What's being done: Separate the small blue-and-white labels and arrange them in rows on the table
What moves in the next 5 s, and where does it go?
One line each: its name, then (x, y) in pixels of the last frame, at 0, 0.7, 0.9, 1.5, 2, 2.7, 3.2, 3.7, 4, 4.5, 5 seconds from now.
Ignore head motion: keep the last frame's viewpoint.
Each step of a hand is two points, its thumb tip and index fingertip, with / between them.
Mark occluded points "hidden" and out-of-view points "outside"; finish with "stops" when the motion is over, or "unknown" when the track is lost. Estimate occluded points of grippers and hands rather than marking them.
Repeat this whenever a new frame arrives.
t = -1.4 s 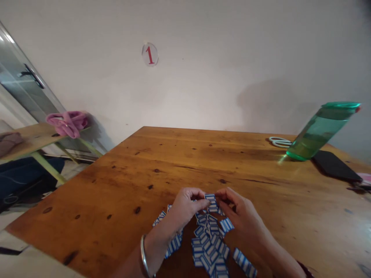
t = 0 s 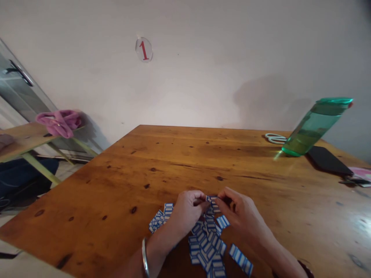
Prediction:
small stack of blue-and-white labels: (212, 203) (212, 199) (212, 199) (209, 195) (214, 193) (209, 196) (209, 197) (210, 197) (209, 198) (214, 195) (209, 196)
left hand: (214, 204)/(210, 209) (218, 201)/(213, 205) (218, 202)/(214, 206) (208, 199)/(209, 202) (200, 201)/(201, 184) (202, 210)/(202, 188) (203, 215)/(201, 190) (204, 217)/(202, 192) (204, 215)/(201, 190) (208, 195)/(209, 196) (208, 199)/(207, 203)
right hand: (217, 198)/(220, 208) (215, 194)/(220, 203) (214, 194)/(220, 203) (213, 196)/(214, 200) (221, 193)/(219, 198) (215, 198)/(212, 201) (215, 198)/(211, 200) (215, 198)/(212, 202) (215, 198)/(212, 202) (214, 197)/(215, 199) (210, 198)/(212, 204)

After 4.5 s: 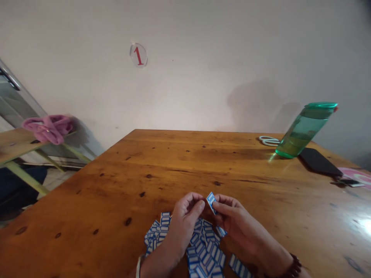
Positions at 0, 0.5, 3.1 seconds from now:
small stack of blue-and-white labels: (212, 202) (207, 204) (198, 173)
left hand: (205, 202)/(206, 204) (206, 206)/(205, 211) (176, 182)/(182, 183)
right hand: (212, 204)/(213, 207) (208, 206)/(210, 211) (200, 169)/(204, 167)

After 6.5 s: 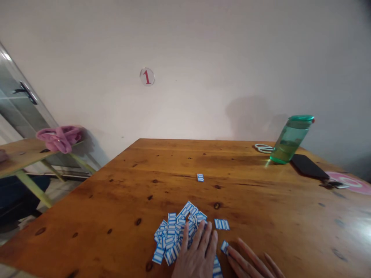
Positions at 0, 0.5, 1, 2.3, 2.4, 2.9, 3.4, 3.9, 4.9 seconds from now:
small stack of blue-and-white labels: hidden hidden hidden hidden hidden hidden hidden (198, 208) (206, 203)
blue-and-white label piece: (222, 225) (222, 225) (222, 225) (222, 225) (222, 225) (222, 225) (222, 225) (219, 218) (222, 203)
pile of blue-and-white labels: (181, 230) (182, 225) (185, 222) (191, 226) stops
left hand: (216, 260)/(217, 233) (213, 260)/(211, 225) (202, 277)/(201, 228) (199, 216)/(203, 214) (199, 217)/(202, 215) (199, 218)/(201, 216) (197, 217)/(200, 217) (198, 207)/(202, 212) (209, 200)/(209, 200)

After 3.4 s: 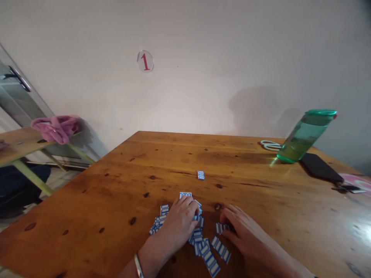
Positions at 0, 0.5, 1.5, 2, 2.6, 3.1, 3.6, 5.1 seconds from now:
small stack of blue-and-white labels: hidden (196, 209) (206, 204) (218, 210) (220, 211) (219, 211) (220, 212) (203, 201)
blue-and-white label piece: (221, 229) (219, 221) (224, 205) hidden hidden hidden hidden hidden
left hand: (195, 218)/(199, 218) (197, 208)/(201, 213) (209, 202)/(209, 201) (219, 208)/(216, 209) (224, 210)/(223, 216) (221, 209)/(222, 216) (222, 210)/(223, 217) (207, 198)/(206, 199)
right hand: (227, 230)/(222, 228) (220, 219)/(219, 228) (226, 203)/(226, 209) (220, 206)/(226, 215) (221, 206)/(226, 214) (221, 208)/(227, 218) (220, 207)/(226, 217) (224, 248)/(219, 251)

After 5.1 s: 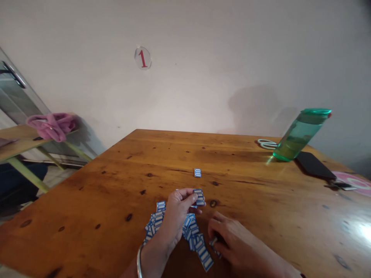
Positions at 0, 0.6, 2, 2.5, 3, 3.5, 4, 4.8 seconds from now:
small stack of blue-and-white labels: (199, 198) (199, 199) (212, 209) (212, 210) (190, 188) (183, 184) (181, 183) (184, 186)
blue-and-white label strip: (214, 244) (215, 218) hidden hidden hidden hidden hidden hidden
pile of blue-and-white labels: (180, 227) (180, 227) (180, 227) (180, 227) (180, 227) (182, 220) (185, 227) (180, 228)
left hand: (202, 195)/(201, 196) (202, 196)/(202, 197) (213, 208)/(215, 209) (216, 208)/(216, 210) (191, 187)/(189, 186) (184, 183)/(183, 182) (182, 182)/(180, 181) (184, 184)/(183, 184)
right hand: (218, 243)/(213, 246) (212, 214)/(217, 213) (215, 205)/(220, 212) (215, 206)/(220, 214) (214, 223)/(211, 222) (198, 233)/(184, 217) (206, 228)/(197, 224) (203, 222)/(202, 225)

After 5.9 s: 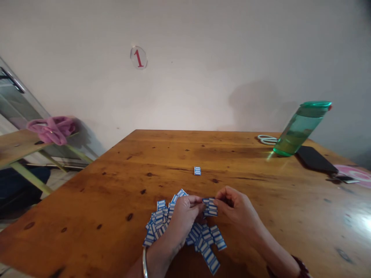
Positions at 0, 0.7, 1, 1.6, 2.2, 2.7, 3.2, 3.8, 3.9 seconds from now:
small stack of blue-and-white labels: (210, 206) (209, 208) (209, 207) (209, 208) (210, 210) (191, 190) (192, 190) (192, 190) (194, 192)
left hand: (213, 203)/(212, 207) (213, 204)/(211, 210) (214, 205)/(214, 209) (218, 207)/(216, 207) (220, 208)/(218, 210) (193, 188)/(191, 189) (193, 188)/(192, 188) (194, 189)/(193, 190) (196, 191)/(196, 191)
right hand: (214, 199)/(217, 204) (214, 200)/(217, 205) (213, 200)/(216, 205) (212, 202)/(216, 207) (212, 202)/(215, 208) (201, 223)/(195, 227) (199, 236)/(190, 234) (204, 224)/(206, 231) (208, 206)/(211, 213)

